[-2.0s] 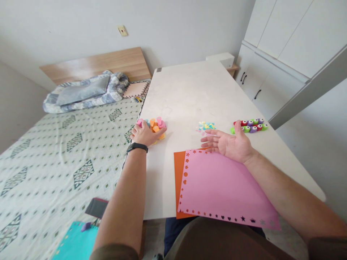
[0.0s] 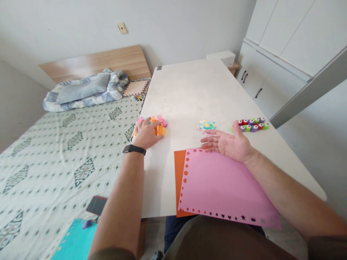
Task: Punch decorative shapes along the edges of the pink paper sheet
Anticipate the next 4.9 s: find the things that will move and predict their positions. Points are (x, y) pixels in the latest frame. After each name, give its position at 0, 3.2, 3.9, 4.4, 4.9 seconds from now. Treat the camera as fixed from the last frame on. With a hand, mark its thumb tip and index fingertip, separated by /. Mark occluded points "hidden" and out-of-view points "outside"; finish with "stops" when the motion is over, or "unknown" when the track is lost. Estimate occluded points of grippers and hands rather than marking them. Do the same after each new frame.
left hand: (163, 136)/(160, 123) (149, 142)/(142, 131) (154, 141)/(141, 127) (155, 140)/(144, 123) (156, 140)/(146, 123)

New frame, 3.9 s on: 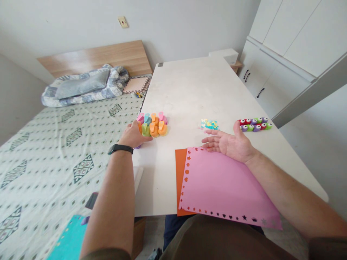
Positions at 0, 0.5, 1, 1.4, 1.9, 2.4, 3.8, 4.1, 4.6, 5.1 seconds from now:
left hand: (153, 138)/(141, 125) (155, 138)/(144, 120) (155, 138)/(146, 120) (156, 137)/(146, 121) (155, 136)/(146, 120) (163, 135)/(152, 118) (164, 123)/(162, 119) (165, 122)/(160, 119) (167, 125)/(163, 119) (168, 126)/(162, 117)

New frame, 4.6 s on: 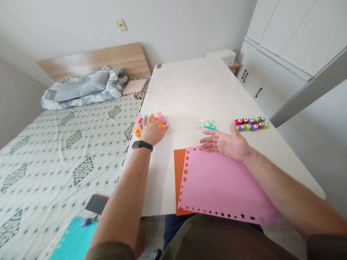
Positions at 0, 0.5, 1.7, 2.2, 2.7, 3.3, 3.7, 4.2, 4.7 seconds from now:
pink paper sheet: (224, 183) (224, 183) (224, 183) (224, 183) (223, 183) (221, 181) (220, 180) (219, 173) (216, 171)
small red craft punch: hidden hidden (236, 123) (236, 123) (237, 122) (238, 121) (234, 115) (217, 130) (214, 134)
left hand: (167, 126)/(163, 120) (168, 127)/(162, 118) (201, 137)/(203, 127) (194, 150)/(192, 143) (196, 156)/(193, 149) (194, 149)/(192, 151) (194, 148)/(192, 149) (191, 145)/(188, 146) (192, 144)/(190, 146)
right hand: (234, 121)/(205, 133) (234, 121)/(205, 132) (236, 121)/(207, 134) (238, 119)/(208, 130) (243, 110)/(230, 110) (238, 121)/(239, 121) (234, 115)/(235, 115) (219, 134)/(217, 125) (214, 141)/(211, 132)

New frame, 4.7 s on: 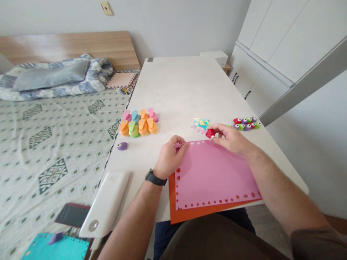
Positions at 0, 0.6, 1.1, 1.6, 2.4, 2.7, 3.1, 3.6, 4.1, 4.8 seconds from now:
pink paper sheet: (215, 173) (217, 174) (216, 171) (216, 167) stops
small red craft punch: (210, 134) (210, 139) (209, 141) stops
right hand: (211, 140)/(207, 131) (209, 146)/(204, 138) (208, 147)/(203, 140) (208, 147)/(202, 137) (207, 147)/(202, 137) (207, 147)/(202, 140) (206, 147)/(203, 141) (207, 147)/(205, 143) stops

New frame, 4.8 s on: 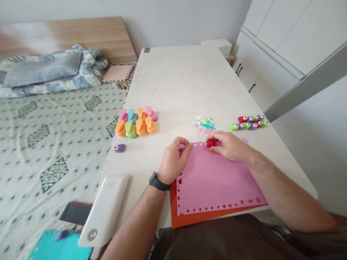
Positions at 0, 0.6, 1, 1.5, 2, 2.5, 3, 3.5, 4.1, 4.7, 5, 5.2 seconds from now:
left hand: (192, 145)/(189, 146) (191, 145)/(189, 146) (191, 145)/(188, 146) (191, 145)/(188, 146) (191, 145)/(189, 146) (192, 143)/(188, 134) (215, 153)/(208, 144) (215, 154)/(208, 145) (217, 155)/(210, 141) (204, 146)/(204, 144) stops
right hand: (210, 149)/(208, 146) (211, 149)/(208, 146) (210, 149)/(208, 145) (210, 149)/(208, 145) (209, 149)/(208, 146) (209, 149)/(208, 146) (212, 148)/(209, 147) (211, 148)/(209, 147) (210, 149)/(206, 145) (210, 147)/(204, 141) (209, 147)/(203, 139) (209, 146)/(203, 137)

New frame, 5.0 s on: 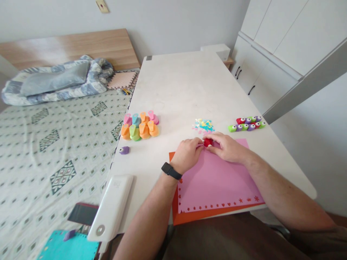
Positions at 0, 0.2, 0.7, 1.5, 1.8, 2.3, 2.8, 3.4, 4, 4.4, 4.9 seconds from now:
pink paper sheet: (219, 175) (219, 174) (218, 175) (218, 177) (219, 177) (219, 179) stops
small red craft punch: (208, 142) (208, 142) (210, 135) (211, 134) (211, 135) (211, 134) (212, 134) (213, 132) (214, 132) (214, 132) (212, 135)
left hand: (202, 146)/(203, 146) (202, 146)/(203, 146) (202, 147)/(203, 147) (205, 147)/(207, 145) (207, 149)/(212, 145) (208, 144)/(210, 146) (210, 147)/(212, 149) (217, 153)/(216, 151) (216, 156)/(215, 152) (217, 157)/(216, 153) (216, 153)/(214, 153)
right hand: (207, 147)/(201, 140) (208, 147)/(202, 139) (209, 140)/(206, 133) (211, 135)/(208, 135) (210, 136)/(208, 136) (211, 136)/(208, 135) (209, 136)/(207, 134) (210, 133)/(209, 132) (210, 133)/(209, 133) (210, 134)/(209, 132) (211, 139)/(208, 132)

